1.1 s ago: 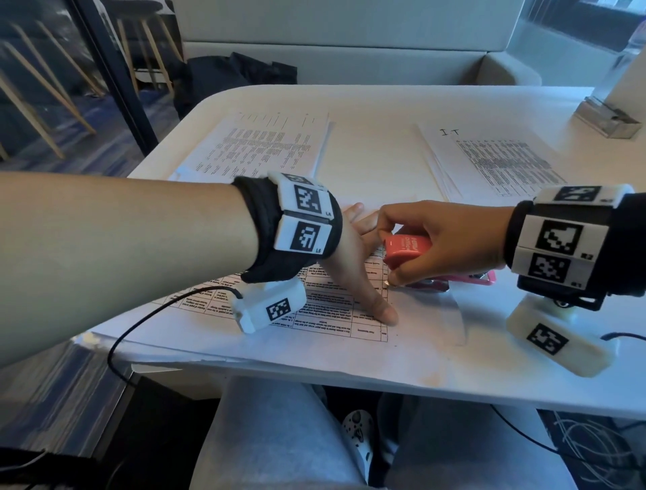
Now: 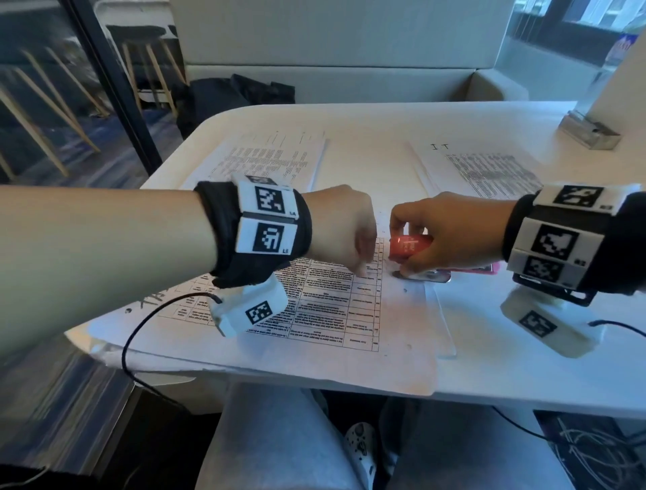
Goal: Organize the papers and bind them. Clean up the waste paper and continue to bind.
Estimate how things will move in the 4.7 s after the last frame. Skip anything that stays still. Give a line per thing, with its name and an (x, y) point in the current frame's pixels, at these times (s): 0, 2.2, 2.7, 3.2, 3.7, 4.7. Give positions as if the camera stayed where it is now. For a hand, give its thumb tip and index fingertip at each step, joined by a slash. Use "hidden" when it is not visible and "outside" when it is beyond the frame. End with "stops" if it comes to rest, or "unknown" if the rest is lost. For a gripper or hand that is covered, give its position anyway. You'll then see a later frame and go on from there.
red stapler: (434, 257) hidden hidden hidden hidden (446, 245)

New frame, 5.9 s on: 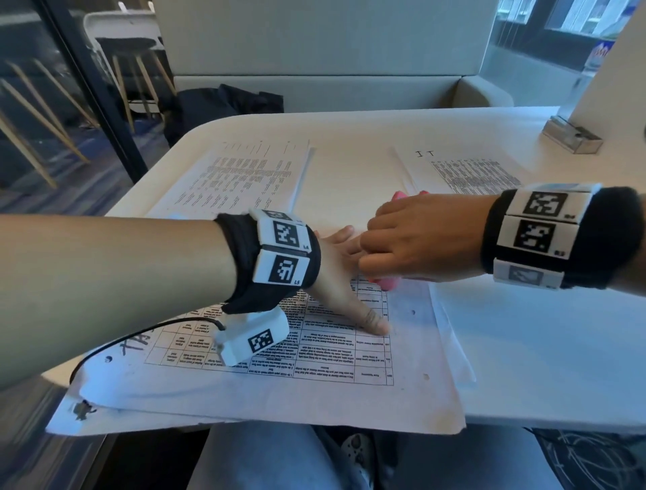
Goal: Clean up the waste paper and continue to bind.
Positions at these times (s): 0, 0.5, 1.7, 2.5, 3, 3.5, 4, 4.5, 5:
red stapler: (392, 273) (426, 263) (423, 262) (422, 267) (415, 265) hidden hidden hidden hidden
left hand: (394, 327)/(395, 278) (390, 333)/(391, 237) (345, 288)/(361, 268) (373, 297)/(369, 299) (350, 281)/(344, 277) unknown
right hand: (385, 259)/(379, 266) (383, 274)/(384, 260) (388, 287)/(394, 259) (386, 292)/(396, 260) (385, 293)/(392, 261) unknown

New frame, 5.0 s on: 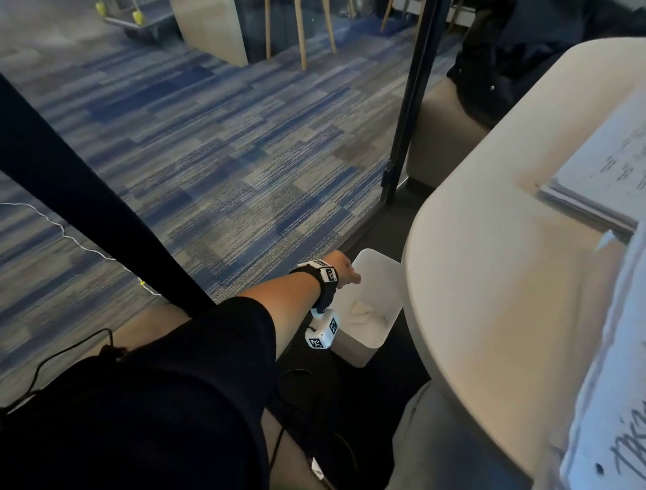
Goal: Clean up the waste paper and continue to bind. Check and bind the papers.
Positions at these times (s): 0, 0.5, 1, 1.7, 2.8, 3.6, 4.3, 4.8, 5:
paper stack marked TASKLIST: (618, 394) (618, 394) (618, 394) (588, 356) outside hidden outside outside outside

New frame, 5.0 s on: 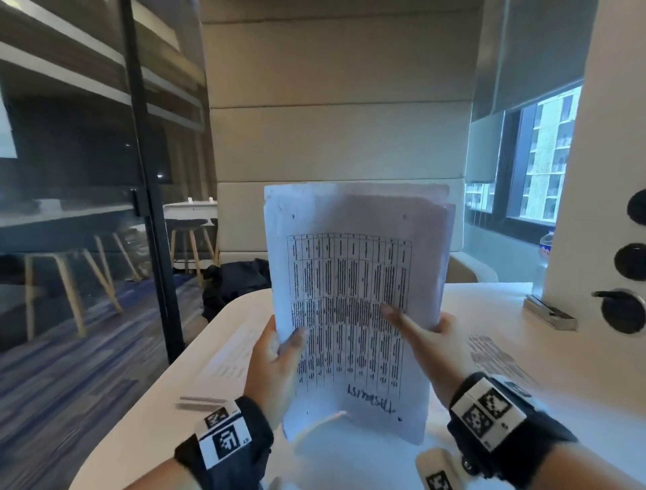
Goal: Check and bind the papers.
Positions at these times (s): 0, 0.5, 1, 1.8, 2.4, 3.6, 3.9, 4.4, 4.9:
red stapler: (515, 451) (515, 451) (515, 451) (502, 427) (495, 414) (442, 188) (460, 269) (398, 445) (382, 454)
paper stack marked TASKLIST: (351, 311) (361, 321) (357, 326) (357, 319) (349, 341) (408, 380) (317, 313) (268, 315) (269, 349)
left hand: (306, 328)/(306, 307) (319, 332)/(325, 330) (323, 330)/(320, 345) (327, 338)/(313, 353) (311, 343)/(311, 353) (363, 381)/(320, 402) (282, 324)/(283, 322) (246, 322)/(223, 328) (246, 355)/(225, 329)
right hand: (383, 313)/(389, 318) (402, 259)/(452, 216) (401, 213)/(411, 204) (386, 313)/(394, 320) (469, 409)/(489, 411) (447, 143)/(435, 166) (435, 252)/(448, 255) (373, 455)/(371, 440) (378, 472)/(369, 449)

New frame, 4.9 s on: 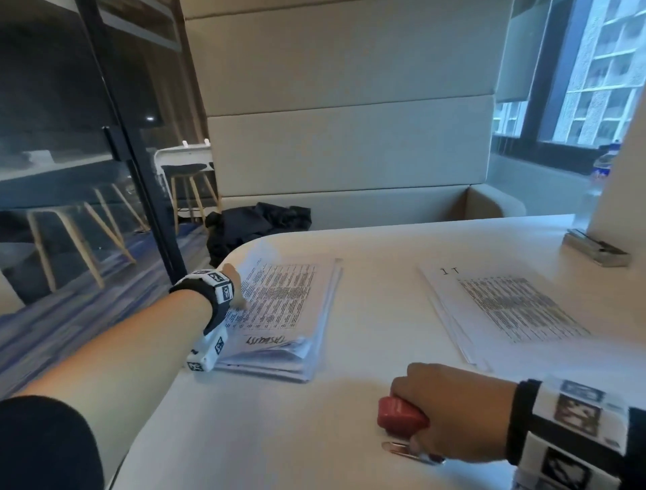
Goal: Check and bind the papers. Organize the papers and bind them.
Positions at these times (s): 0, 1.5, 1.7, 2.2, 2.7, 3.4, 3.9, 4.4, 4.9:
red stapler: (414, 424) (436, 426) (436, 426) (437, 417) (447, 401) (415, 414) (383, 421) (367, 434) (380, 424)
paper stack marked TASKLIST: (277, 301) (270, 320) stops
paper stack marked IT: (515, 310) (488, 318) (472, 322) (444, 380) (481, 467) (463, 474) stops
left hand: (253, 307)/(229, 281) (403, 287)/(414, 264) (390, 291)/(401, 263) (361, 390)/(358, 370) (375, 452)/(346, 335) outside/(373, 365) outside/(388, 379) outside/(402, 440) outside/(393, 399)
right hand: (410, 443)/(397, 414) (517, 382)/(492, 378) (469, 454)/(446, 386) (462, 433)/(459, 419) (458, 400)/(455, 397) (399, 436)/(402, 410) (371, 441)/(361, 405) (356, 452)/(361, 416) (363, 451)/(351, 410)

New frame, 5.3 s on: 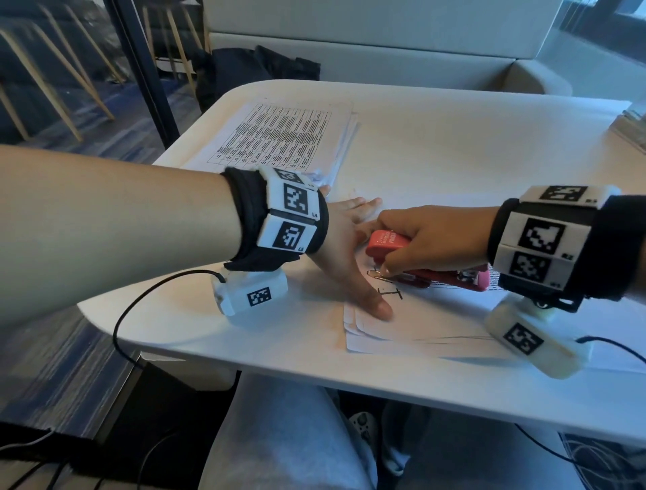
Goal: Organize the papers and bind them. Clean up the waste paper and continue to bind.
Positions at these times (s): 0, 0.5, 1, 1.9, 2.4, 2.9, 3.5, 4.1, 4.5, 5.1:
red stapler: (422, 261) (427, 256) (427, 259) (447, 258) (445, 256) hidden hidden hidden hidden hidden
left hand: (391, 310)/(396, 222) (394, 308)/(401, 214) (386, 313)/(398, 222) (384, 260)/(382, 256) (368, 243)/(360, 250) unknown
right hand: (374, 268)/(375, 249) (378, 264)/(383, 247) (375, 264)/(379, 245) (403, 286)/(410, 245) (402, 287)/(411, 248) unknown

